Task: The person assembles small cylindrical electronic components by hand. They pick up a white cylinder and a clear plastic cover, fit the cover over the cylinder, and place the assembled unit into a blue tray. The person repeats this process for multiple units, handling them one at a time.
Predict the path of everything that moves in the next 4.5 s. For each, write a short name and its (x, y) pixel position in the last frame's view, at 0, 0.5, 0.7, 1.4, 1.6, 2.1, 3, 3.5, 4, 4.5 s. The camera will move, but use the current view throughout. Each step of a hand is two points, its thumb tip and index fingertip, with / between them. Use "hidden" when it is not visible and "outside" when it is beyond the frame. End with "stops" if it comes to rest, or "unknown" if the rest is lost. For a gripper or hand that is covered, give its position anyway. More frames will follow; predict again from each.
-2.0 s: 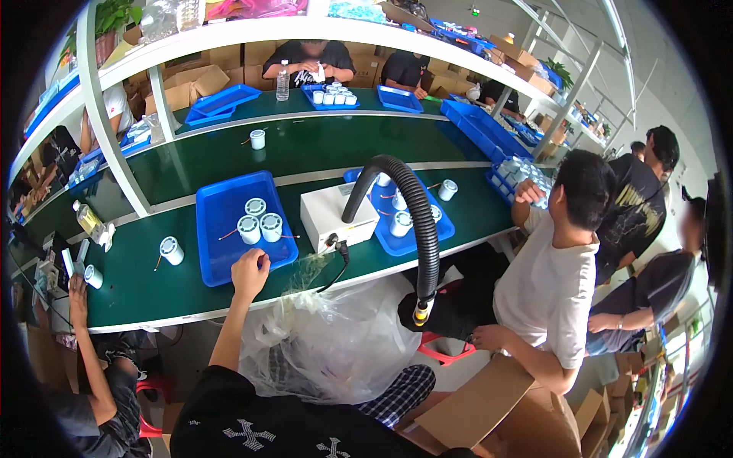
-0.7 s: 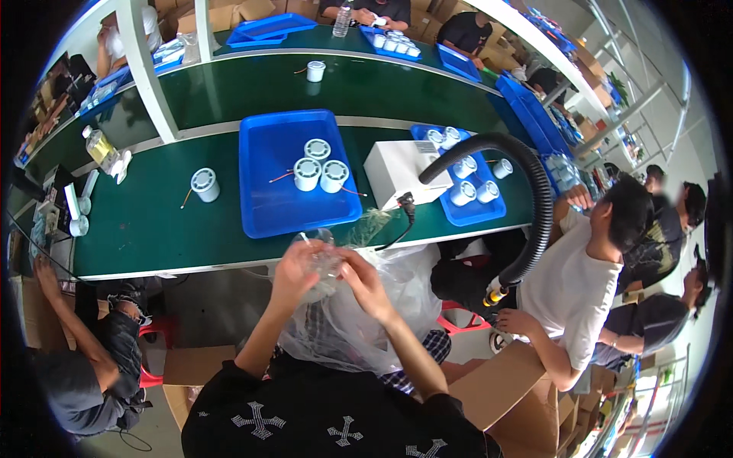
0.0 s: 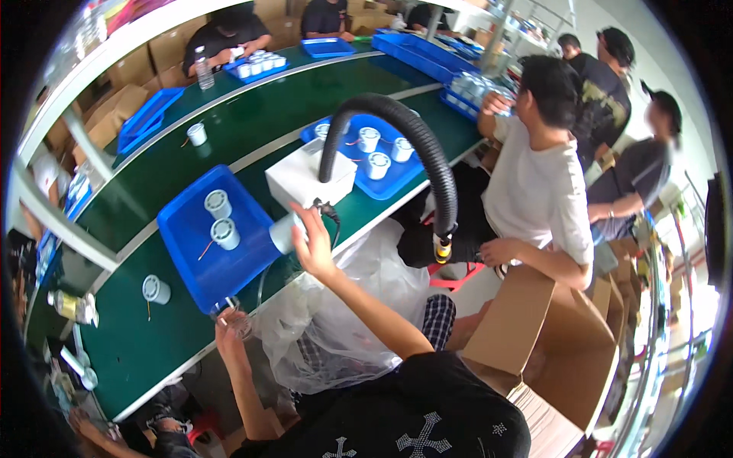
white cylinder with wire: (286, 232) (402, 305) (410, 329) (413, 278) (404, 278) (412, 275) (249, 189) (297, 239) (332, 301) (440, 281)
clear plastic cover: (233, 317) (236, 311) (238, 311) (268, 295) (277, 295) (278, 295) (274, 311) (281, 294) (315, 303) (422, 278)
left hand: (228, 320)/(229, 308) (235, 314)/(233, 303) (236, 315)/(237, 304) (256, 301)/(267, 284) (266, 302)/(274, 286) (267, 304)/(274, 289) (260, 309)/(255, 286) (286, 308)/(257, 270) (304, 278)/(320, 268) (416, 296)/(405, 242)
right hand: (294, 232)/(296, 207) (407, 293)/(408, 292) (419, 319)/(410, 322) (423, 280)/(422, 270) (416, 279)/(415, 270) (431, 271)/(417, 269) (274, 169)/(256, 160) (306, 269)/(306, 220) (349, 323)/(341, 271) (452, 310)/(445, 248)

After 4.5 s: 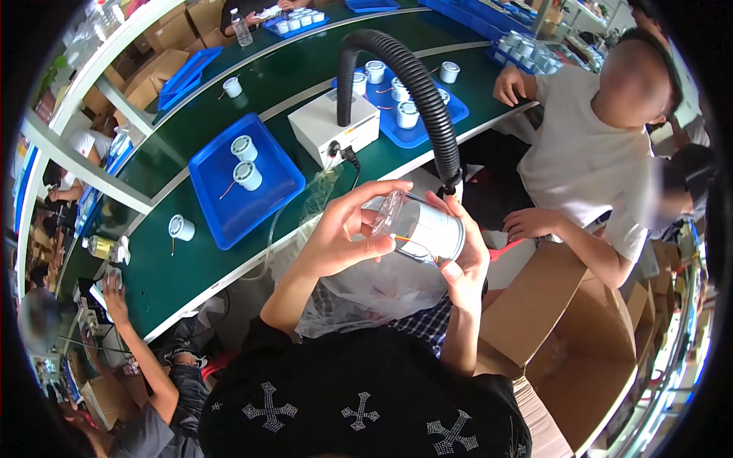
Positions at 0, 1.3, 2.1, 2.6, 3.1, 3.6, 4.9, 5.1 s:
white cylinder with wire: (429, 231) (426, 223) (409, 246) (410, 252) (412, 252) (420, 254) (414, 265) (442, 275)
clear plastic cover: (412, 226) (419, 220) (401, 243) (403, 251) (406, 250) (412, 250) (410, 257) (438, 267)
left hand: (394, 242)/(401, 184) (401, 245)/(395, 228) (392, 278)/(395, 198) (390, 288)/(399, 210) (393, 289)/(398, 211) (392, 282)/(386, 235) (409, 302)/(393, 228) (430, 309)/(421, 241)
right hand: (442, 268)/(448, 196) (434, 247)/(448, 202) (418, 287)/(428, 212) (417, 298)/(427, 214) (416, 300)/(431, 216) (416, 304)/(440, 223) (433, 317)/(452, 251) (465, 315)/(462, 236)

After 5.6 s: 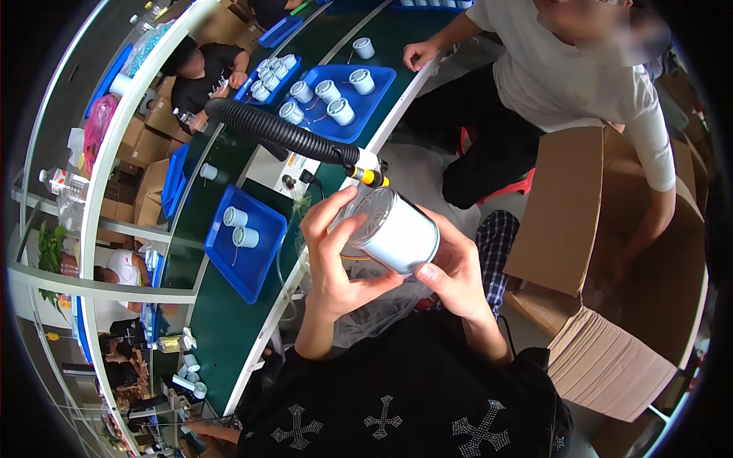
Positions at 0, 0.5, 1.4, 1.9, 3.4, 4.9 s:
white cylinder with wire: (400, 234) (392, 227) (387, 229) (387, 258) (347, 248) (363, 252)
clear plastic cover: (391, 228) (384, 221) (382, 223) (383, 250) (340, 243) (354, 255)
left hand: (409, 265)/(357, 215) (414, 256)/(359, 198) (401, 260)/(354, 205) (391, 288)/(359, 226) (370, 277)/(309, 230) (379, 285)/(348, 230)
right hand: (413, 271)/(410, 205) (392, 270)/(410, 198) (412, 254)/(412, 198) (444, 162)/(426, 187) (366, 272)/(373, 219) (387, 291)/(376, 219)

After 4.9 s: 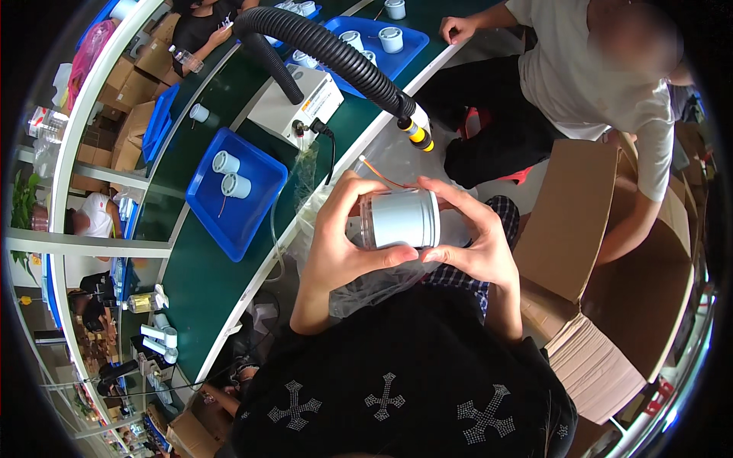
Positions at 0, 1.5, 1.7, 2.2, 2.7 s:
white cylinder with wire: (403, 219) (428, 213) (425, 213) (374, 261) (287, 197)
left hand: (416, 258)/(387, 191) (355, 406)/(363, 404) (390, 387)/(395, 388) (312, 292)/(310, 294) (389, 344)/(388, 345)
right hand: (423, 265)/(424, 183) (434, 199)/(413, 200) (420, 199)/(404, 201) (387, 266)/(372, 235) (296, 206)/(279, 175)

